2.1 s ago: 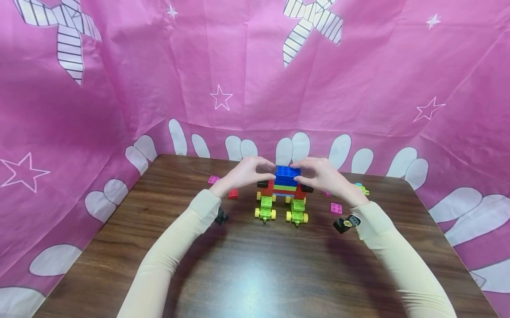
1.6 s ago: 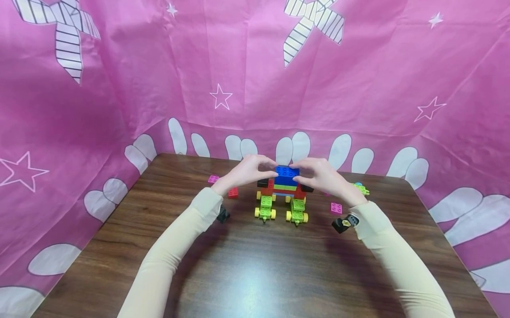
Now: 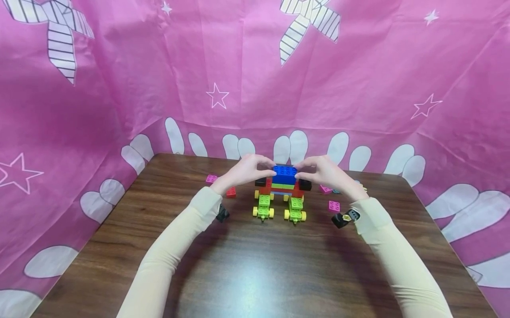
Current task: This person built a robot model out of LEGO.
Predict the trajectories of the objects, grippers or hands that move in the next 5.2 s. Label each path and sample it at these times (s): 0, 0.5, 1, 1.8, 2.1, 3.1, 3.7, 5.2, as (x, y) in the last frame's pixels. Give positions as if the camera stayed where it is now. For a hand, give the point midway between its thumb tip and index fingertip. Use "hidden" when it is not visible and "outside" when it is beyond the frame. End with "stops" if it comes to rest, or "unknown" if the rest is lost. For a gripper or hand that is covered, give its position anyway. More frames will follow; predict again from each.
left hand: (281, 171) (281, 171) (282, 171) (281, 171) (280, 170) (236, 172) (219, 183) (211, 198)

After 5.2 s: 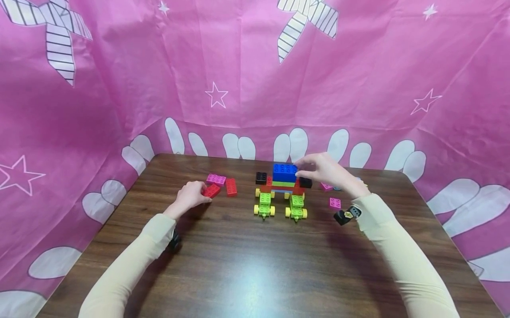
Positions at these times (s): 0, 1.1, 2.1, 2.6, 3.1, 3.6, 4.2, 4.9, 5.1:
red 2x4 LEGO brick: (211, 190) (213, 175) (253, 157) (264, 159) (270, 162) (273, 163) stops
left hand: (212, 197) (213, 177) (255, 158) (268, 160) (273, 161) (276, 163) (279, 165) stops

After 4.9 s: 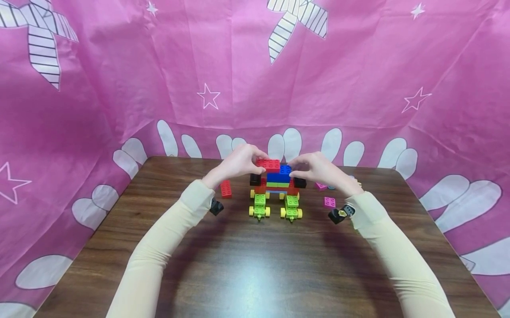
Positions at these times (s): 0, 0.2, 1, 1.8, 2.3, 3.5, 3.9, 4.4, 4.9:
left hand: (274, 166) (274, 165) (274, 166) (263, 164) stops

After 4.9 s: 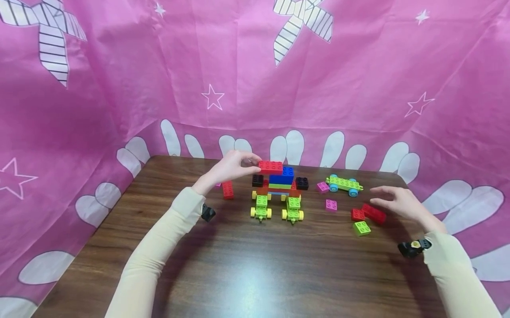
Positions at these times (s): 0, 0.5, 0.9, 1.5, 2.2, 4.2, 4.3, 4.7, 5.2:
red 2x4 LEGO brick: (374, 213) (374, 212) (373, 212) (376, 202) (359, 182) (303, 164) (302, 165) (297, 166) (295, 167)
right hand: (379, 198) (380, 215) (381, 216) (383, 204) (367, 185) (309, 166) (308, 166) (303, 168) (299, 169)

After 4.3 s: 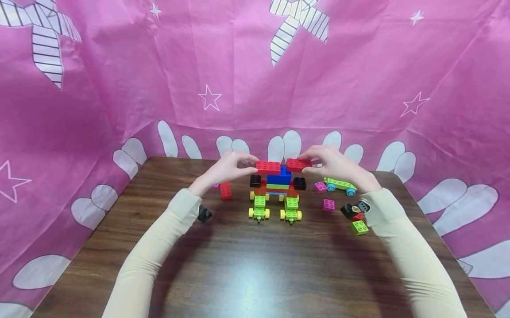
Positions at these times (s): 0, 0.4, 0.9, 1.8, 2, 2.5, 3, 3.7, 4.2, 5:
right hand: (306, 166) (301, 168) (297, 169) (293, 168) (293, 168) (292, 169) (292, 168) (291, 169) (296, 169) (295, 169)

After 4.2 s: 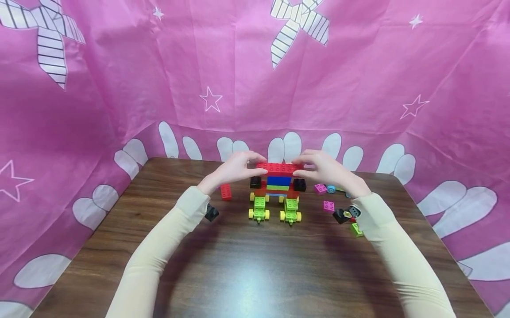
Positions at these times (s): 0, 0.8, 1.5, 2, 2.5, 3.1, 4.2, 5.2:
left hand: (271, 168) (278, 168) (279, 168) (271, 166) (254, 163) (236, 183) (238, 202) (235, 201)

